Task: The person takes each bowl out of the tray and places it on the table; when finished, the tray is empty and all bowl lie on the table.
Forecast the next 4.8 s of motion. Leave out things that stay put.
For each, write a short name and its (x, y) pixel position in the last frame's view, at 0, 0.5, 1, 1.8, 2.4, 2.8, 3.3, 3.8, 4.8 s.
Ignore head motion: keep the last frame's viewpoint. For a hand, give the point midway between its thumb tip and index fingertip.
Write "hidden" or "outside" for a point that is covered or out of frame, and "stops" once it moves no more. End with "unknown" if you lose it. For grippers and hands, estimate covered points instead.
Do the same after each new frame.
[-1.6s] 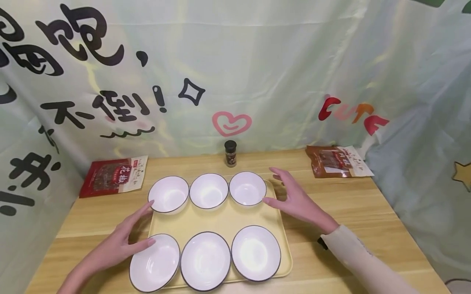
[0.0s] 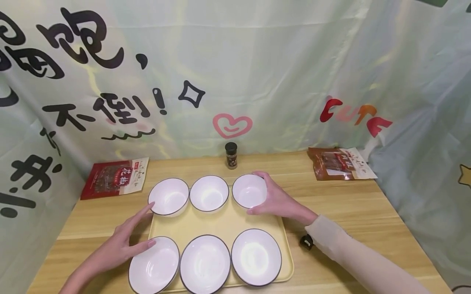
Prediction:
white bowl with dark rim: (250, 193) (257, 184) (277, 178) (297, 184) (292, 187) stops
right hand: (253, 192) (261, 182) (281, 176) (302, 182) (298, 185) (298, 185) (305, 181) (304, 188) (261, 258)

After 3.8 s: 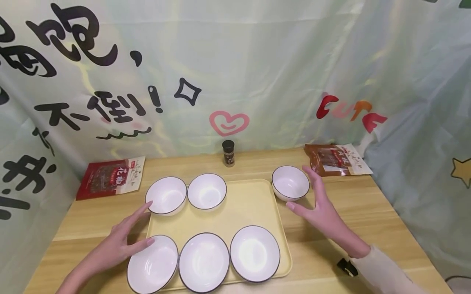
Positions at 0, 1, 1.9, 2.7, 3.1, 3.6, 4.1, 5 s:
white bowl with dark rim: (255, 254) (255, 254) (257, 249) (270, 224) (288, 204) (313, 186) (331, 177) (332, 181)
right hand: (301, 184) (260, 255) (261, 253) (274, 225) (294, 204) (320, 186) (338, 175) (341, 180)

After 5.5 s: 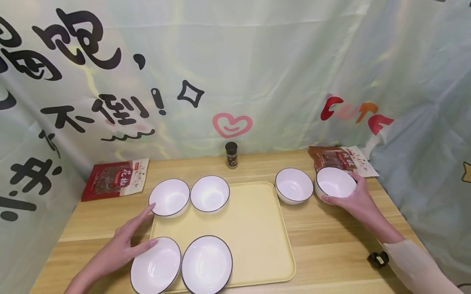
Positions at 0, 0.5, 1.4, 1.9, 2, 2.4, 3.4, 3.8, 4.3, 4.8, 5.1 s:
white bowl with dark rim: (210, 195) (210, 195) (210, 195) (210, 195) (210, 195) (210, 195) (210, 195) (209, 195) (209, 195) (212, 196) (220, 191)
right hand: (344, 184) (341, 184) (342, 167) (319, 161) (312, 162) (274, 164) (217, 195) (215, 194) (213, 194) (218, 195) (225, 190)

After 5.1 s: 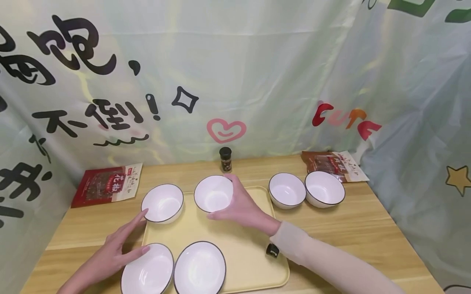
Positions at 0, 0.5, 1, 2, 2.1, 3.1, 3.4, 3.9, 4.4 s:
white bowl with dark rim: (214, 195) (232, 180) (274, 164) (351, 164) (356, 165) (367, 185) (365, 187) stops
right hand: (219, 195) (239, 180) (281, 162) (359, 162) (364, 163) (377, 183) (375, 186) (372, 190) (371, 187)

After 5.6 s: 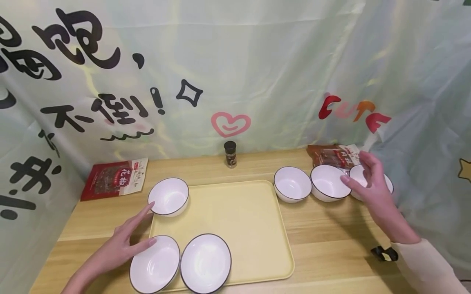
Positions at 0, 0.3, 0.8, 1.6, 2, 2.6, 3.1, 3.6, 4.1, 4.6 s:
white bowl with dark rim: (206, 263) (206, 263) (206, 263) (206, 263) (205, 263) (205, 264) (207, 261) (216, 243) (232, 222) (253, 211)
right hand: (360, 164) (328, 168) (277, 188) (221, 240) (208, 258) (208, 266) (212, 262) (220, 245) (237, 222) (258, 212)

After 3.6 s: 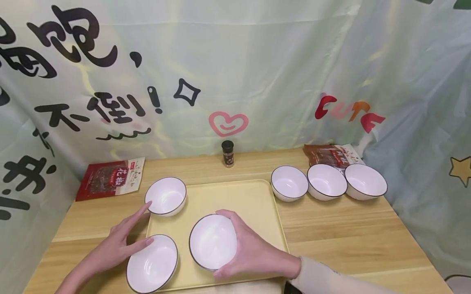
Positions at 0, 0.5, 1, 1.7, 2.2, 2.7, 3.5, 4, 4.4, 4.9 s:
white bowl with dark rim: (213, 243) (230, 221) (250, 210) (289, 209) (304, 218) (305, 222) stops
right hand: (218, 244) (235, 221) (255, 211) (294, 209) (310, 217) (311, 223) (307, 222) (308, 223) (310, 214) (310, 199)

